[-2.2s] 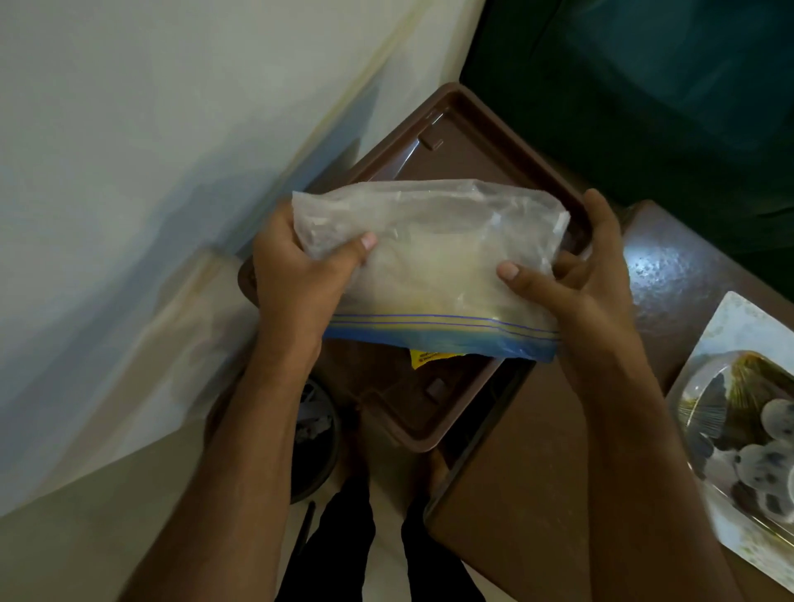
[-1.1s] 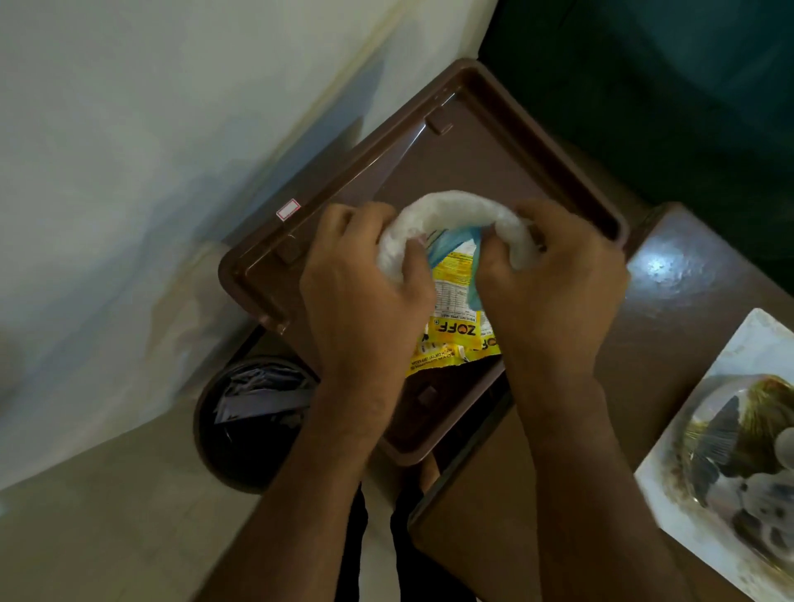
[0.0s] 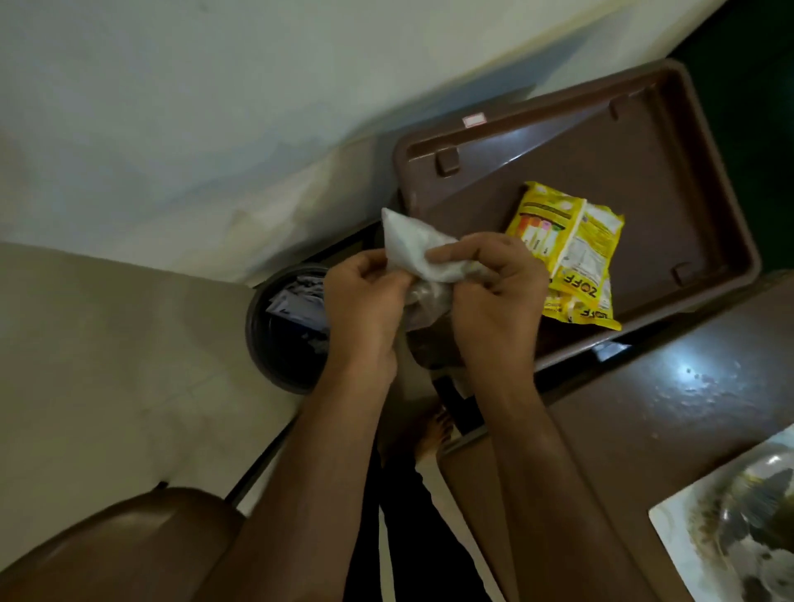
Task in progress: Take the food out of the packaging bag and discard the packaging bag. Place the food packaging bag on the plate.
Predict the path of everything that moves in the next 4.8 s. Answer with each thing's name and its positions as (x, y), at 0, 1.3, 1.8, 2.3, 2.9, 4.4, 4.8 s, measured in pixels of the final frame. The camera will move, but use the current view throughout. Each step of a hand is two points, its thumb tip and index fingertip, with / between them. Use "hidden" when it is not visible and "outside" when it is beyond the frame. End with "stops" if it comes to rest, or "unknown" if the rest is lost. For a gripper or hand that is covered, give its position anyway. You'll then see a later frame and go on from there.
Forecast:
clear zip bag with blue seal: (422, 258) (313, 320) (311, 310) (291, 305) stops
yellow Zoff soya chunks packet: (566, 238) (566, 238) (566, 238) (566, 238) (566, 238) (633, 178) (674, 167)
left hand: (412, 268)/(413, 257) (305, 332)/(310, 337) (323, 318)/(315, 310) (355, 239)/(360, 220) (572, 234)/(576, 215) (625, 111)/(621, 136) (605, 152)/(615, 139)
right hand: (462, 292)/(434, 253) (352, 368)/(347, 359) (339, 347)/(330, 326) (367, 273)/(363, 217) (564, 262)/(585, 213) (625, 244)/(655, 199) (730, 199)/(712, 196)

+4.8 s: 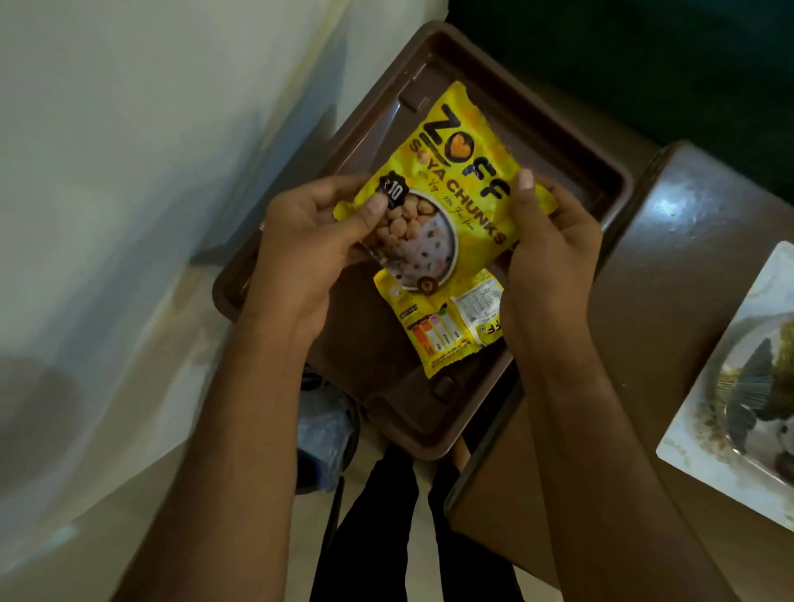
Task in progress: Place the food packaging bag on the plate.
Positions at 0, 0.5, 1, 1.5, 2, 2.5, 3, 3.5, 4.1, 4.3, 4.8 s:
yellow Zoff soya chunks packet: (443, 192) (381, 190) (375, 204) (356, 183) (356, 183) (356, 183) (373, 209) (366, 223) (540, 272) (674, 326) outside
yellow Zoff soya chunks packet: (447, 317) (447, 317) (475, 266) (429, 211) (461, 220) (492, 231) (494, 235) (490, 237) (658, 303) (782, 357) outside
left hand: (380, 204)/(381, 186) (335, 209)/(338, 200) (332, 224)/(329, 206) (362, 187)/(420, 209) (426, 228)/(423, 190) (387, 191)/(382, 183) (378, 208)/(325, 173) (368, 231)/(345, 199) (528, 246)/(520, 230) (659, 295)/(645, 276) outside
right hand: (520, 182)/(500, 191) (469, 239)/(495, 228) (474, 246)/(493, 234) (441, 218)/(462, 196) (536, 204)/(543, 186) (535, 222)/(526, 194) (478, 243)/(512, 187) (477, 239)/(518, 192) (640, 308)/(752, 232) (788, 354)/outside outside

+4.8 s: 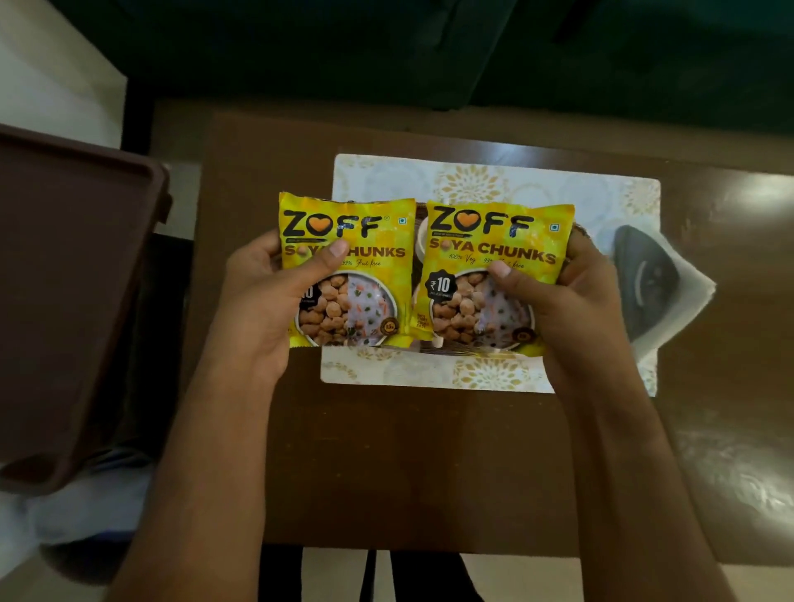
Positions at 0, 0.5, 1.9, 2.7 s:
yellow Zoff soya chunks packet: (347, 271) (359, 258) (363, 270) (372, 272)
yellow Zoff soya chunks packet: (494, 277) (587, 266) (554, 285) (549, 274)
left hand: (346, 249)/(333, 236) (356, 234)/(343, 225) (368, 246)/(341, 234) (385, 281)/(346, 222)
right hand: (496, 270)/(513, 239) (585, 267)/(606, 234) (561, 285)/(606, 237) (530, 285)/(567, 251)

